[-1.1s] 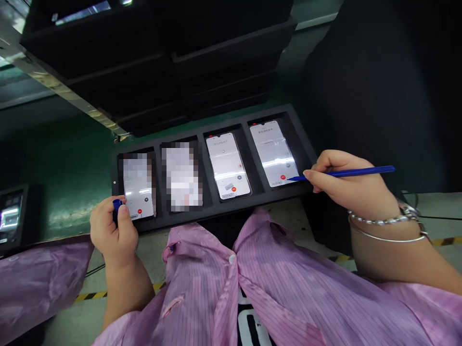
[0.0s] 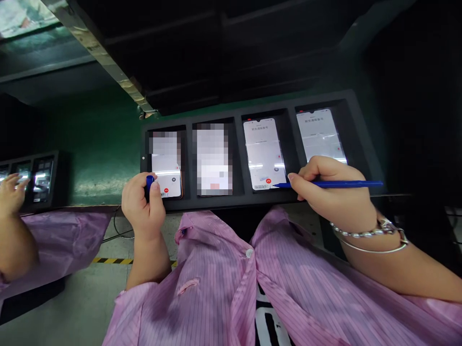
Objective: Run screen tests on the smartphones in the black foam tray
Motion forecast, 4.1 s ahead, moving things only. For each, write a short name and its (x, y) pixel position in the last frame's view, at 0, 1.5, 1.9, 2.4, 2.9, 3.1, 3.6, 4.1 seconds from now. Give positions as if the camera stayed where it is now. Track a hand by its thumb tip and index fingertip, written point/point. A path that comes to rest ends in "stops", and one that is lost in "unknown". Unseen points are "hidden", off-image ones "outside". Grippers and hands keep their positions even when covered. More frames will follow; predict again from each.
blue stylus pen: (329, 184) (226, 200) (195, 196) (215, 205) (259, 212) (271, 229) (246, 75) (215, 107)
blue pen cap: (149, 185) (154, 192) (156, 195) (155, 198) (197, 222) (217, 243) hidden hidden
left hand: (155, 184)/(158, 177) (156, 197)/(160, 188) (156, 200)/(162, 189) (158, 201)/(163, 192) (203, 227)/(208, 217) (227, 251)/(229, 235) (224, 90)/(224, 90) (197, 132)/(195, 134)
right hand: (289, 177)/(309, 189) (182, 200)/(201, 200) (169, 198)/(180, 204) (170, 202)/(192, 213) (209, 215)/(235, 224) (232, 236)/(227, 238) (302, 183)/(315, 118) (305, 137)/(290, 124)

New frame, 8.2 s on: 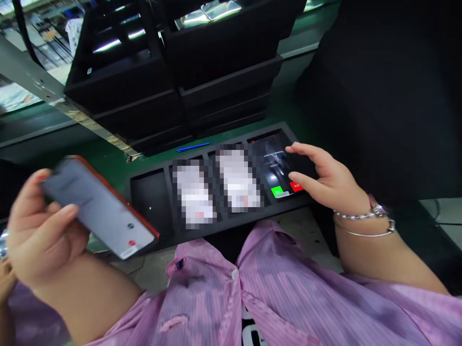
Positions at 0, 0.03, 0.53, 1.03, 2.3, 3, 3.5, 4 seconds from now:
smartphone with orange edge: (100, 207) (113, 205) (157, 203) (156, 202) stops
left hand: (101, 199)/(74, 167) (101, 199)/(74, 167) (155, 223)/(129, 195) (161, 223)/(138, 206) unknown
right hand: (286, 176)/(288, 146) (288, 175)/(289, 149) (293, 181)/(285, 175) (292, 182)/(295, 164) (228, 219)/(217, 211) (184, 225)/(175, 206) (275, 184)/(271, 167) (321, 176)/(310, 172)

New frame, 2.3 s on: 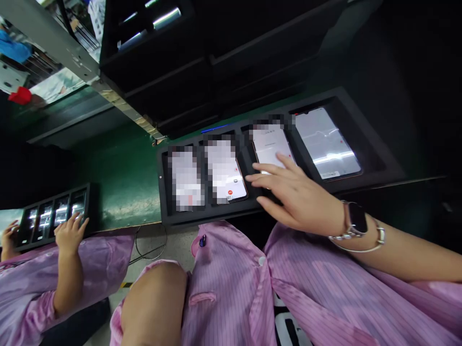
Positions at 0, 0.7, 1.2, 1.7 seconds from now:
right hand: (265, 196)/(253, 188) (219, 201)/(209, 182) (332, 156)/(329, 135) (401, 145)/(385, 140)

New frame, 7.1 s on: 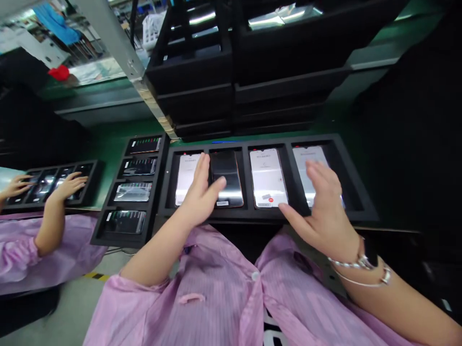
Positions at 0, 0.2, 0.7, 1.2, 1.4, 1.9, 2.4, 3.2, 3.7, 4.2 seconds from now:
left hand: (222, 178)/(216, 154) (226, 214)/(224, 192) (211, 217)/(205, 197) (190, 213)/(190, 201) (194, 214)/(188, 197) (229, 218)/(223, 196) (183, 209)/(173, 192) (182, 206)/(167, 187) stops
right hand: (279, 206)/(303, 168) (272, 222)/(279, 193) (269, 219)/(283, 191) (267, 219)/(274, 199) (267, 219)/(277, 197) (262, 218)/(278, 189) (260, 217)/(263, 199) (307, 218)/(350, 188) (308, 219)/(345, 187) (302, 216)/(346, 185)

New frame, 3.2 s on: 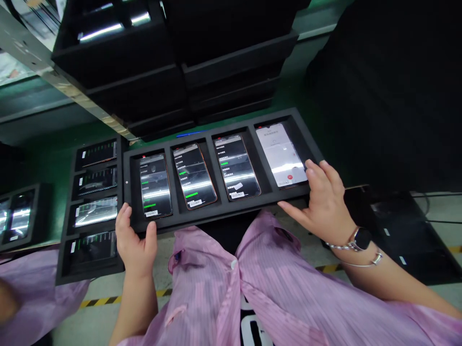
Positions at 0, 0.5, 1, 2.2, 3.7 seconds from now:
left hand: (153, 222)/(128, 206) (153, 221)/(130, 205) (153, 220)/(132, 205) (201, 251)/(189, 212) (200, 206)/(188, 188)
right hand: (278, 202)/(309, 169) (279, 204)/(304, 167) (273, 201)/(305, 167) (273, 243)/(259, 197) (234, 209)/(232, 177)

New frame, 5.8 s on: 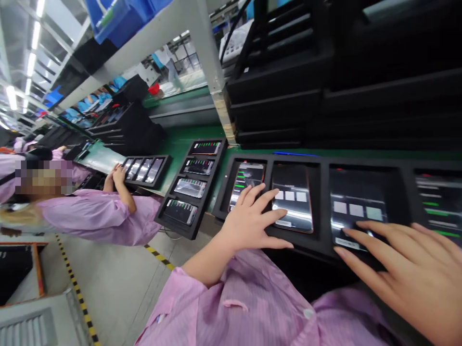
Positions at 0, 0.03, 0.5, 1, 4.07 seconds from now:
left hand: (296, 250)/(286, 212) (296, 250)/(286, 212) (290, 237)/(285, 206) (318, 224)/(306, 189) (245, 209)/(248, 202)
right hand: (348, 252)/(338, 234) (348, 252)/(338, 234) (343, 238)/(352, 225) (342, 238)/(354, 221) unknown

